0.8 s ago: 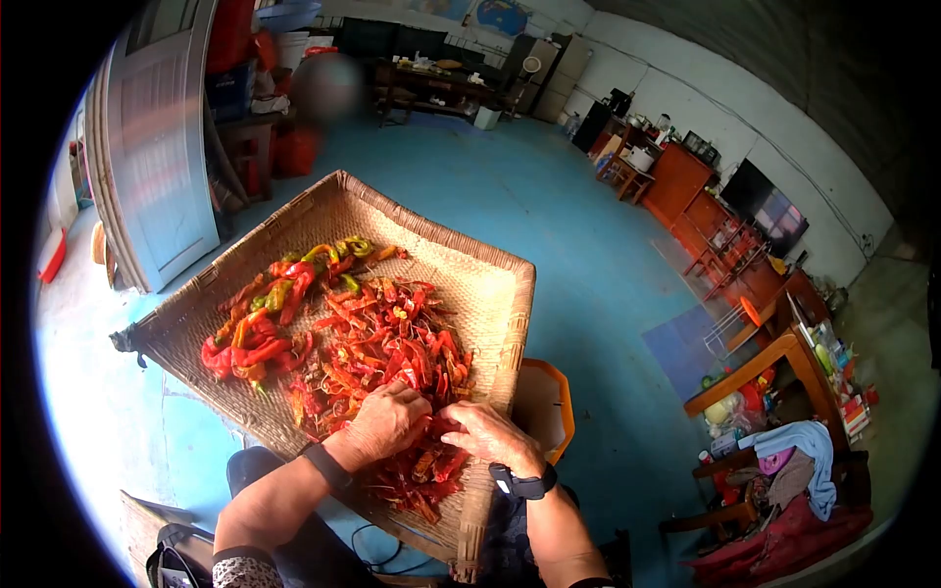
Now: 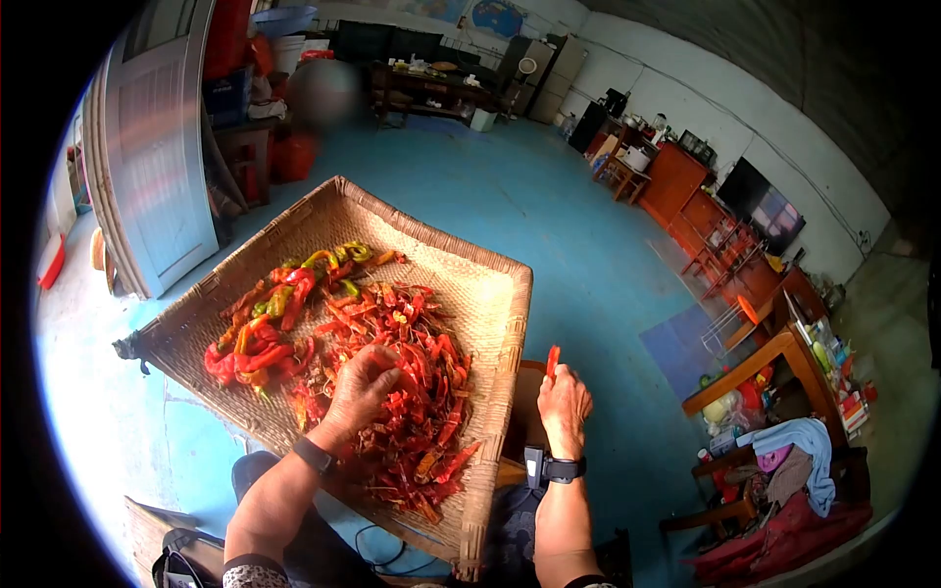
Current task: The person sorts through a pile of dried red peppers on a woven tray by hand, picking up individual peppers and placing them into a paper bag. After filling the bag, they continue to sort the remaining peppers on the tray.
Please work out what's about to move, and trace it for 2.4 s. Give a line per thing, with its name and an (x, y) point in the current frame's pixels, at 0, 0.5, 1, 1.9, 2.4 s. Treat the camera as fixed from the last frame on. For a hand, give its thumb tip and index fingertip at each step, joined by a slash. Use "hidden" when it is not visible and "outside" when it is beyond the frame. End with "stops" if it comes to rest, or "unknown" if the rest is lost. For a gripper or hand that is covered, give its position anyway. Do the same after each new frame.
broad dried orange-red pepper: hidden (417, 390) (453, 358) hidden hidden
left hand: (398, 370)/(396, 362) (418, 385)/(418, 382) (393, 353)/(393, 352) (395, 395)/(401, 384) (399, 403)/(401, 403)
right hand: (547, 374)/(555, 371) (417, 411)/(426, 394) (463, 381)/(475, 383) (426, 387)/(420, 375) (528, 358)/(529, 353)

